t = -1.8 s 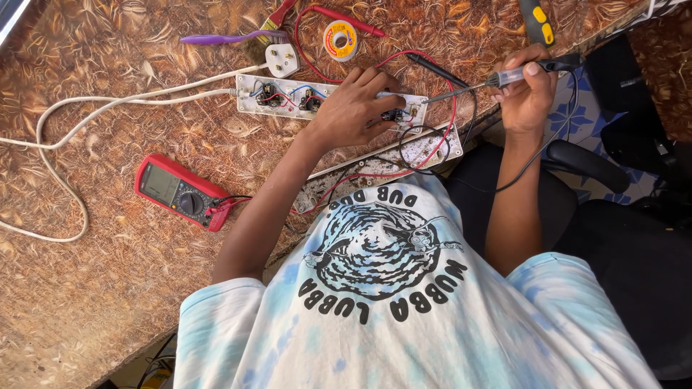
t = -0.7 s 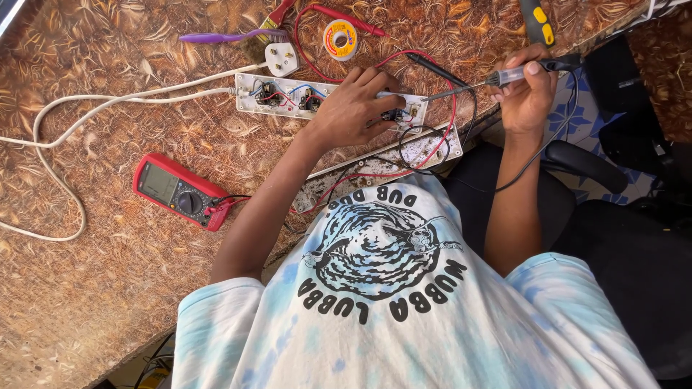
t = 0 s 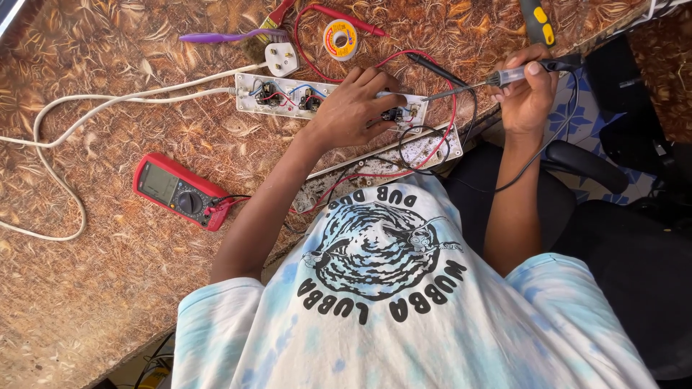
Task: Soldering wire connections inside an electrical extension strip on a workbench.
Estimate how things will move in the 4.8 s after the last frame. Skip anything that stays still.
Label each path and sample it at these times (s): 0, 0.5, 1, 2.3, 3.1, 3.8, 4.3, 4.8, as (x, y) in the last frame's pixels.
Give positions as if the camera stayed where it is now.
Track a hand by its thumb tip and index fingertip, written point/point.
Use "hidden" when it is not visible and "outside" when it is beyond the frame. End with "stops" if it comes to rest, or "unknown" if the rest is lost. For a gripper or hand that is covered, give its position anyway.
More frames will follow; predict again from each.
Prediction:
soldering iron with clear and black handle: (508, 76) (513, 77) (515, 76) (493, 93) (490, 59) (488, 48) (485, 49) (481, 54)
left hand: (397, 125)/(401, 105) (403, 118)/(402, 100) (403, 99)/(405, 96) (407, 105)/(391, 102) (405, 100)/(398, 101) (397, 73)/(405, 73) (395, 84)/(401, 84) (400, 92)/(399, 91)
right hand: (525, 64)/(513, 71) (533, 66)/(517, 71) (533, 65)/(520, 69) (504, 86)/(493, 91) (500, 41)/(488, 58) (500, 25)/(482, 49) (494, 26)/(479, 50) (489, 34)/(471, 54)

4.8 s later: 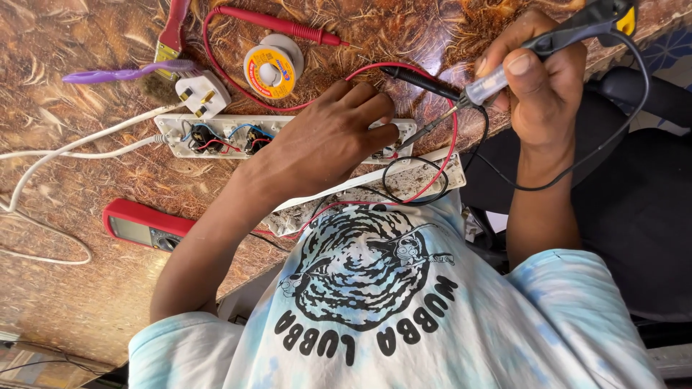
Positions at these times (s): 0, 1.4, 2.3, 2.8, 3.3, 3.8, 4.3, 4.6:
left hand: (377, 142)/(377, 141) (374, 131)/(382, 132) (397, 170)/(377, 132) (385, 163)/(384, 135) (396, 159)/(385, 130) (391, 161)/(371, 130) (377, 148)/(387, 131) (381, 146)/(391, 141)
right hand: (515, 57)/(486, 65) (511, 64)/(477, 69) (513, 69)/(479, 73) (509, 68)/(476, 74) (511, 75)/(478, 77) stops

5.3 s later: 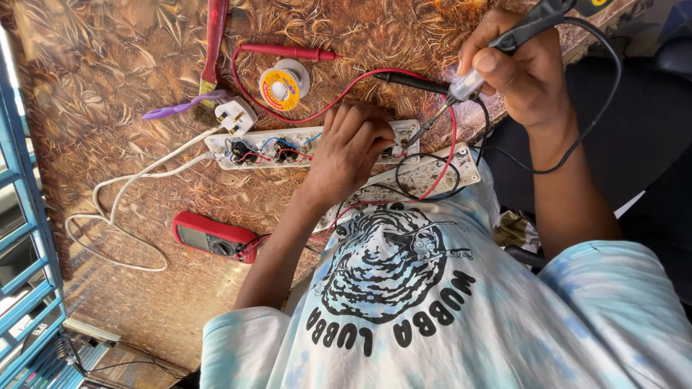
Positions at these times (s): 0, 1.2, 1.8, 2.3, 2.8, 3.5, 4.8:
soldering iron with clear and black handle: (478, 73) (494, 74) (506, 68) stops
left hand: (386, 137)/(387, 139) (398, 140)/(399, 140) (407, 154)/(406, 143) (412, 178)/(392, 134) (395, 148)/(395, 139) (402, 154)/(399, 138) (397, 143)/(396, 135)
right hand: (482, 59)/(461, 69) (499, 58)/(478, 66) (523, 46)/(496, 57) (523, 39)/(499, 48) (523, 38)/(498, 45) (524, 40)/(498, 54) (529, 43)/(514, 15)

